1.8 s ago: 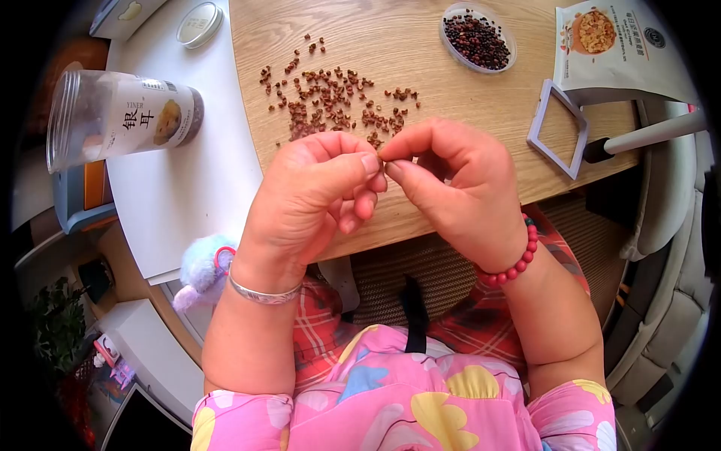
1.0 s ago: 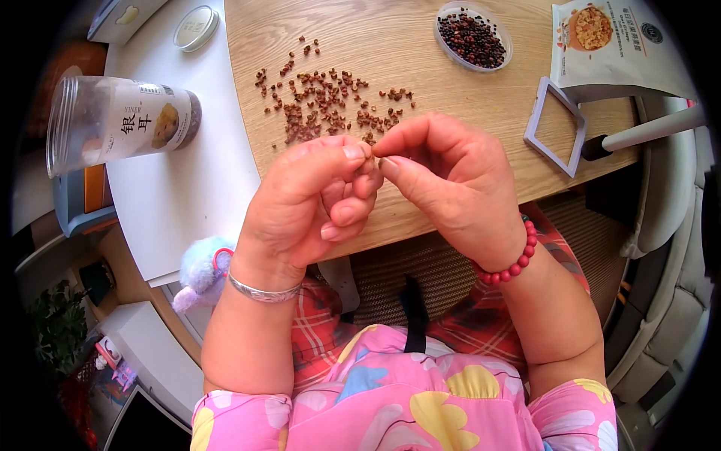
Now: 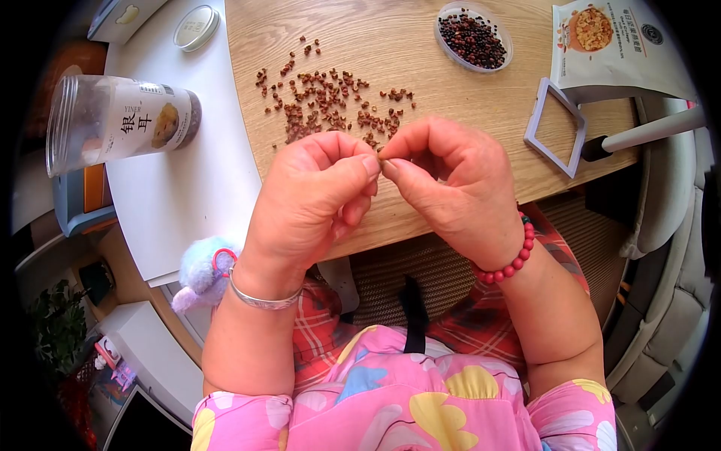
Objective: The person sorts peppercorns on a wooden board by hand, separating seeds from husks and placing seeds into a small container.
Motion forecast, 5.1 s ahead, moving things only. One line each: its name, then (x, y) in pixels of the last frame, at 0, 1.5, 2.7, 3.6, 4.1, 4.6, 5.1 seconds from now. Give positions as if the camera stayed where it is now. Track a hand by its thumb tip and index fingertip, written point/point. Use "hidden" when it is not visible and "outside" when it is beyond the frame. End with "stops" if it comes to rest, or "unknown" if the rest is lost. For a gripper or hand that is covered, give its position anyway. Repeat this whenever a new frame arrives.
left hand: (378, 156)/(372, 165) (379, 164)/(373, 170) (372, 144)/(375, 147) (377, 153)/(374, 138) (380, 155)/(380, 161) stops
right hand: (392, 163)/(393, 159) (388, 168)/(387, 172) (401, 150)/(396, 150) (402, 161)/(398, 156) (399, 162)/(397, 161) (399, 163)/(397, 162) (396, 162)/(391, 164)

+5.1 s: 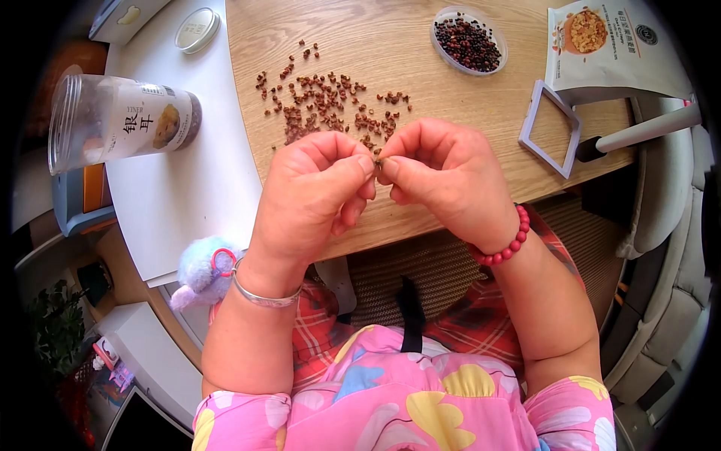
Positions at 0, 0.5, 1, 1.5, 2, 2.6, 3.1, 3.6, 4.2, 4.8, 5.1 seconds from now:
reddish-brown peppercorn: (377, 163) (377, 161) (377, 155) (378, 162) (382, 156) hidden hidden hidden hidden hidden (249, 78)
left hand: (368, 156)/(366, 162) (372, 155)/(368, 164) (363, 149)/(363, 155) (362, 154)/(372, 161) (373, 152)/(376, 157) (360, 144)/(357, 159) (363, 137)/(351, 161) (328, 127)/(330, 145) (285, 112)/(293, 148) (270, 83)/(274, 109) (252, 75)/(255, 101)
right hand: (386, 163)/(382, 166) (381, 164)/(382, 165) (390, 147)/(385, 145) (385, 160)/(384, 154) (390, 155)/(392, 149) (496, 53)/(491, 47) (405, 300)/(406, 301) (406, 235)/(410, 237) (394, 226)/(397, 225) (380, 303)/(382, 301) (497, 73)/(495, 75)

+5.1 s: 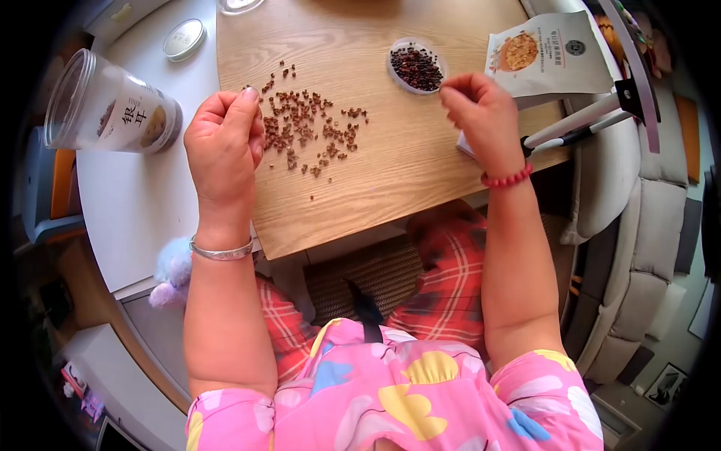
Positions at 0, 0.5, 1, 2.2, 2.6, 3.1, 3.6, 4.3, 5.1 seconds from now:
reddish-brown peppercorn: hidden hidden hidden hidden hidden hidden (305, 142) (314, 140) (325, 143)
left hand: (250, 85)/(250, 107) (242, 90)/(243, 108) (242, 135)/(236, 139) (285, 155)/(290, 146) (279, 147)/(282, 139) (295, 156)/(295, 151) (299, 139)/(301, 133) (305, 143)/(302, 126) (326, 145)/(317, 127)
right hand: (439, 92)/(437, 94) (351, 111)/(353, 106) (327, 159)/(314, 157) (341, 157)/(332, 156) (337, 149)/(331, 150) (323, 144)/(327, 143) (432, 67)/(430, 60) (333, 147)/(335, 139) (336, 148)/(342, 141)

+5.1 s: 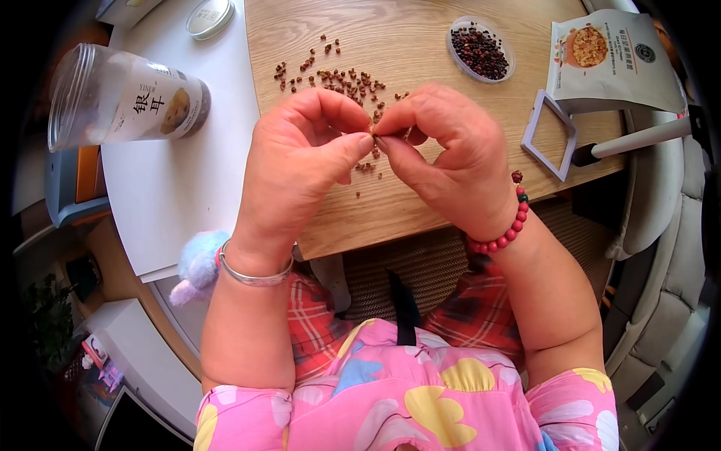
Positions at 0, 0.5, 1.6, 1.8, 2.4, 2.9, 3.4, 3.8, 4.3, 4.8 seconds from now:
left hand: (373, 138)/(363, 114) (366, 131)/(365, 123) (341, 152)/(336, 148) (343, 153)/(338, 151) (343, 132)/(343, 128) (354, 131)/(356, 129) (326, 121)/(323, 110) (307, 122)/(311, 113) (313, 126)/(316, 117) (311, 135)/(319, 126)
right hand: (386, 141)/(393, 134) (392, 132)/(390, 130) (371, 171)/(371, 160) (383, 158)/(379, 149) (381, 146)/(379, 146) (368, 145)/(371, 137) (399, 134)/(399, 132) (387, 133)/(376, 122) (373, 138)/(354, 128) (380, 134)/(363, 131)

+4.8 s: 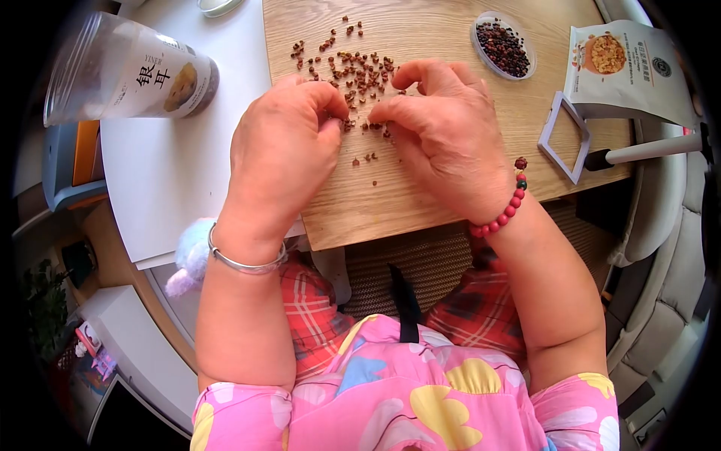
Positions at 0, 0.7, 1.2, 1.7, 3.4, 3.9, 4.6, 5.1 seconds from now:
reddish-brown peppercorn: hidden hidden (377, 122) (383, 119) (388, 126) stops
left hand: (323, 119)/(332, 110) (336, 125)/(341, 118) (371, 126)/(370, 121) (380, 118)/(375, 120) (385, 115)/(381, 126) (386, 118)/(382, 127) (388, 118)/(385, 127) (388, 117)/(389, 125)
right hand: (397, 122)/(380, 117) (386, 126)/(385, 118) (388, 126)/(392, 121) (395, 125)/(397, 124) (402, 131)/(411, 128) stops

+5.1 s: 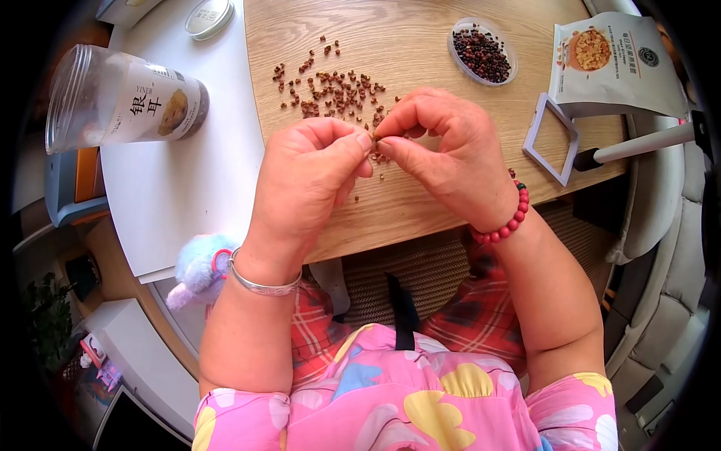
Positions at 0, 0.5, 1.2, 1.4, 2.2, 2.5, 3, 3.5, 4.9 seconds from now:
left hand: (370, 133)/(372, 141) (378, 136)/(377, 140) (376, 135)/(378, 140) (375, 136)/(380, 139) (357, 149)/(348, 159) (355, 151)/(373, 128) (355, 149)/(367, 134) (347, 149)/(356, 140) (293, 138)/(284, 142)
right hand: (390, 141)/(394, 138) (396, 144)/(397, 136) (395, 142)/(390, 132) (392, 139)/(389, 132) (503, 60)/(503, 56) (435, 102)/(429, 96) (422, 115)/(402, 113) (432, 105)/(415, 104) (370, 155)/(339, 144)

